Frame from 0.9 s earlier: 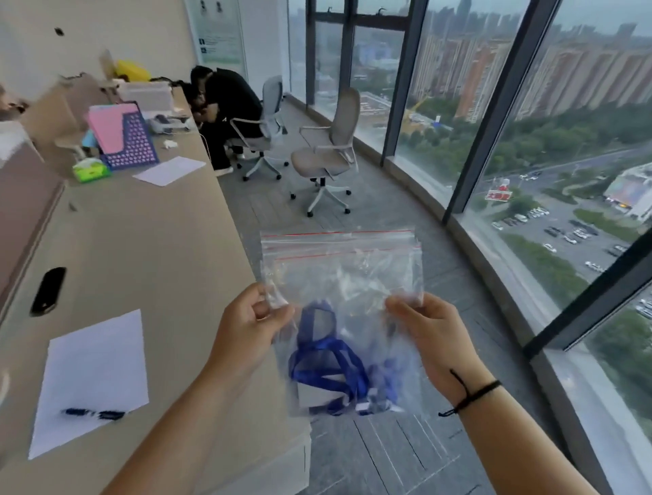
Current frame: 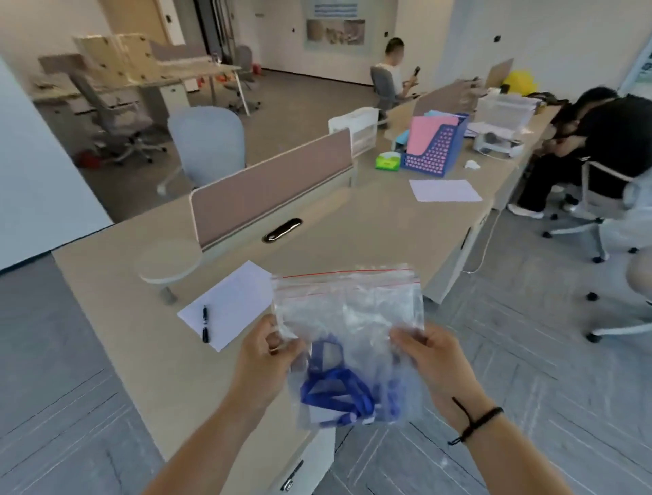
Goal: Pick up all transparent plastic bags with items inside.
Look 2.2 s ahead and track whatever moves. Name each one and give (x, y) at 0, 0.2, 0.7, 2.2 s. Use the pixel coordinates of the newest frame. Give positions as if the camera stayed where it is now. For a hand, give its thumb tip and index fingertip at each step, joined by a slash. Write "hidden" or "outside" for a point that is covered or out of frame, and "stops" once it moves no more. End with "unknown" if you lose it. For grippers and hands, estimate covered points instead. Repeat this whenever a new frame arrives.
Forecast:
clear zip bags with blue lanyards: (349, 347) (339, 336) (298, 303) (277, 310)
left hand: (301, 342)/(283, 345) (295, 334)/(286, 333) (270, 320)/(265, 314) (235, 313)/(225, 316)
right hand: (392, 331)/(393, 347) (370, 308)/(371, 316) (317, 287)/(317, 289) (276, 281)/(277, 276)

